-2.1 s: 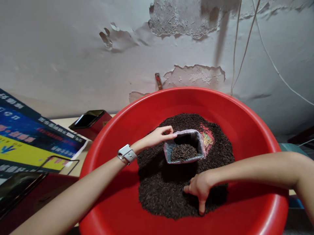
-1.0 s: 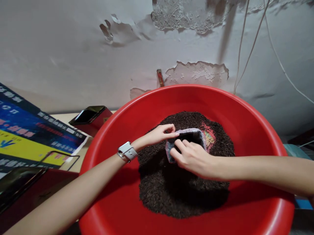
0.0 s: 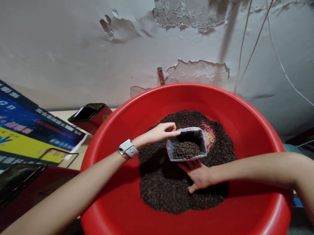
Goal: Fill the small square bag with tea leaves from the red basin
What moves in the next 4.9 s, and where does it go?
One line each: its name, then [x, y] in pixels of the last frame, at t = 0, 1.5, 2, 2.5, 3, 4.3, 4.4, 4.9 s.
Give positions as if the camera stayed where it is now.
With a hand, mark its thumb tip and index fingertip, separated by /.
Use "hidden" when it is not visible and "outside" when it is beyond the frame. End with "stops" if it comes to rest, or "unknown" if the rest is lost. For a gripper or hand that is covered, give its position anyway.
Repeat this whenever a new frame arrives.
small square plastic-lined tea bag: [186, 145] [187, 144] [187, 144] [187, 144] [186, 143] [184, 135] [184, 137] [186, 138]
left hand: [181, 133]/[174, 134] [181, 132]/[174, 134] [180, 132]/[174, 134] [180, 133]/[174, 134] [180, 132]/[175, 134] [171, 127]/[172, 130] [171, 127]/[173, 130] [172, 133]/[170, 136]
right hand: [189, 194]/[179, 164] [188, 221]/[172, 205] [191, 213]/[180, 189] [191, 215]/[183, 201] [177, 152]/[174, 149] [197, 195]/[188, 173] [194, 197]/[186, 180] [179, 148]/[178, 143]

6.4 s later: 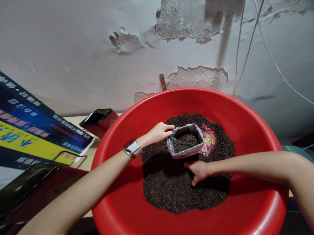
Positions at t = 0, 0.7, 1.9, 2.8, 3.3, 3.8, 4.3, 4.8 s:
left hand: [173, 133]/[172, 137] [176, 135]/[174, 138] [177, 135]/[173, 139] [176, 134]/[174, 138] [177, 134]/[174, 138] [176, 134]/[174, 138] [175, 133]/[176, 136] [174, 128]/[176, 132]
right hand: [194, 189]/[185, 168] [172, 161]/[175, 153] [201, 178]/[198, 166] unknown

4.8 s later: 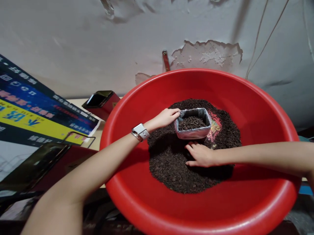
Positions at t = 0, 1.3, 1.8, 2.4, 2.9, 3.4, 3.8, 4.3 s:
left hand: [180, 113]/[181, 117] [181, 113]/[180, 118] [181, 113]/[180, 118] [181, 113]/[180, 118] [181, 113]/[181, 118] [181, 113]/[181, 118] [181, 113]/[180, 118] [178, 105]/[181, 107]
right hand: [187, 165]/[186, 151] [210, 142]/[213, 145] unknown

